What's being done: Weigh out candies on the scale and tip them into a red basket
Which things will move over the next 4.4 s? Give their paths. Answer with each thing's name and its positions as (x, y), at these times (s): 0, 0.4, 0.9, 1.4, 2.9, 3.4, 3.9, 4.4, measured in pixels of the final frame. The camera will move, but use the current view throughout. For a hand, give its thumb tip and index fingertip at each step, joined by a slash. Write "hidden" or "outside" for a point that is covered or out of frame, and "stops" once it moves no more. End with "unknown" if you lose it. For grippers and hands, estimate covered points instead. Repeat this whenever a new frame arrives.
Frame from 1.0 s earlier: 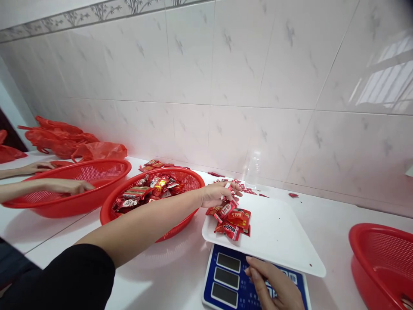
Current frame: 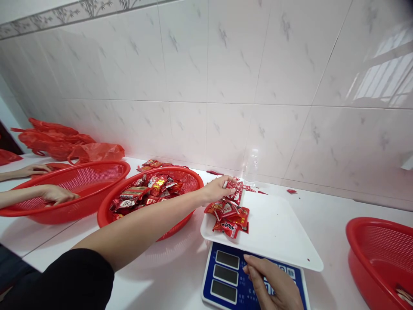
handful of red wrapped candies: (232, 190) (227, 199) (220, 198) (221, 207) (191, 220) (191, 221) (193, 222) (214, 278)
left hand: (237, 192)/(237, 185) (228, 199)/(233, 196) (214, 199)/(221, 200) (214, 217)/(229, 208) (191, 229)/(196, 211) (193, 230)/(195, 219) (195, 232)/(199, 217) (218, 301)/(223, 277)
right hand: (251, 271)/(245, 261) (250, 272)/(244, 261) (250, 272)/(243, 261) (249, 273)/(242, 262) (228, 199)/(229, 192) (228, 216)/(231, 201) (217, 224)/(218, 203) (209, 291)/(205, 259)

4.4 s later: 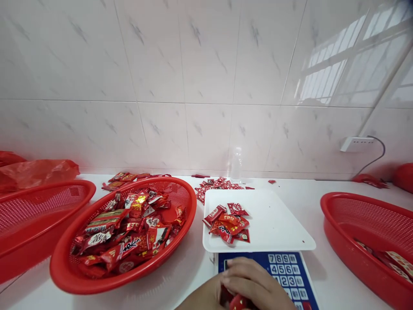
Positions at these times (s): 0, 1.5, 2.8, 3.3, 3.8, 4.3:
handful of red wrapped candies: (237, 301) (238, 300) (245, 298) (236, 288) (223, 286) (229, 291)
left hand: outside/(246, 295) outside/(254, 299) outside/(262, 292) outside/(247, 278) (235, 291)/(237, 271) outside/(248, 295)
right hand: outside/(223, 284) (242, 216)/(228, 209) outside/(244, 284) unknown

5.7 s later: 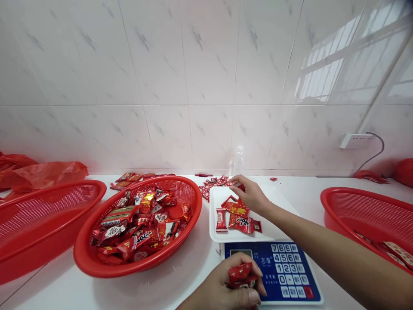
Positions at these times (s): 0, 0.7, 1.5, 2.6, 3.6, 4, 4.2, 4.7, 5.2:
handful of red wrapped candies: (242, 276) (243, 275) (244, 279) (248, 280) (247, 280) (248, 283) (246, 278) (247, 282) (249, 285)
pile of assorted red candy packets: (237, 217) (237, 217) (244, 197) (246, 218) (229, 216) stops
small red candy packet with cartoon face: (257, 226) (257, 226) (257, 226) (257, 226) (257, 226) (257, 226) (257, 226) (250, 200) hidden
left hand: (262, 302)/(259, 280) (263, 300)/(259, 278) (264, 309)/(263, 282) (266, 309)/(265, 284) outside/(264, 285) (268, 309)/(266, 286) (267, 307)/(263, 284) outside/(264, 287) outside/(267, 287)
right hand: (231, 187)/(230, 185) (227, 229)/(221, 204) (233, 187)/(236, 179) (240, 216)/(241, 207) (225, 213)/(220, 200) (274, 230)/(259, 220) (265, 228)/(249, 217) (249, 205)/(250, 207) (215, 217)/(217, 197)

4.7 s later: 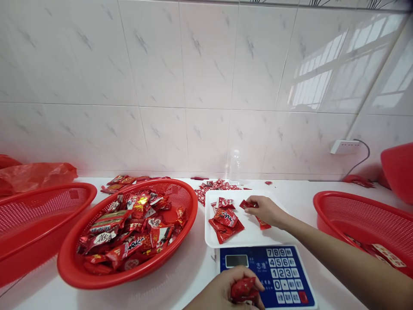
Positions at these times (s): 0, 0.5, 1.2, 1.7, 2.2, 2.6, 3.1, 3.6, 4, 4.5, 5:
handful of red wrapped candies: (244, 290) (245, 293) (245, 294) (247, 296) (246, 294) (245, 291) (244, 287) (245, 288) (243, 286) (244, 288) (234, 259)
pile of assorted red candy packets: (225, 220) (223, 222) (228, 216) (246, 214) (243, 223) (242, 221) (279, 187) (318, 204) (347, 217) stops
small red candy packet with cartoon face: (247, 205) hidden hidden hidden hidden hidden (239, 210) (239, 210) (239, 210) (243, 205) (283, 235)
left hand: outside/(261, 294) outside/(263, 295) outside/(265, 295) outside/(266, 298) outside/(266, 297) outside/(264, 295) outside/(260, 291) outside/(262, 292) outside/(259, 289) outside/(261, 292) (256, 260)/(249, 249)
right hand: (245, 209)/(246, 211) (211, 222)/(214, 201) (212, 206)/(215, 205) (234, 201)/(234, 199) (231, 215)/(229, 207) (228, 212)/(230, 208) (265, 174)/(268, 172) unknown

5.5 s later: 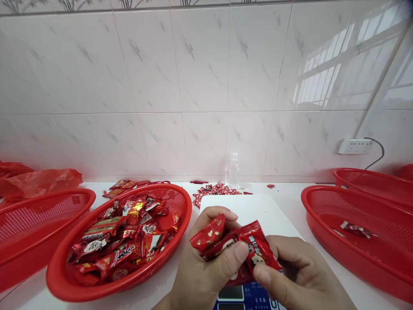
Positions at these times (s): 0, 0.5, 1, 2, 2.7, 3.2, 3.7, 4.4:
handful of red wrapped candies: (219, 246) (230, 240) (213, 234) (219, 244) (219, 234) (223, 238) (216, 242) (220, 240)
small red candy packet with cartoon face: (259, 250) (263, 244) (254, 241) (256, 250) (252, 226) (257, 228) (251, 227) (253, 226)
left hand: (244, 248)/(234, 223) (256, 257)/(245, 220) (236, 238)/(226, 211) (244, 252)/(239, 223) (242, 240)/(232, 211) (251, 237)/(243, 217) (243, 238)/(228, 212) (242, 234)/(231, 208)
right hand: (255, 266)/(268, 290) (258, 230)/(267, 259) (261, 231)/(266, 268) (258, 229)/(265, 257) (254, 223)/(259, 252) (244, 232)/(227, 208) (263, 218)/(243, 207) (252, 231)/(250, 224)

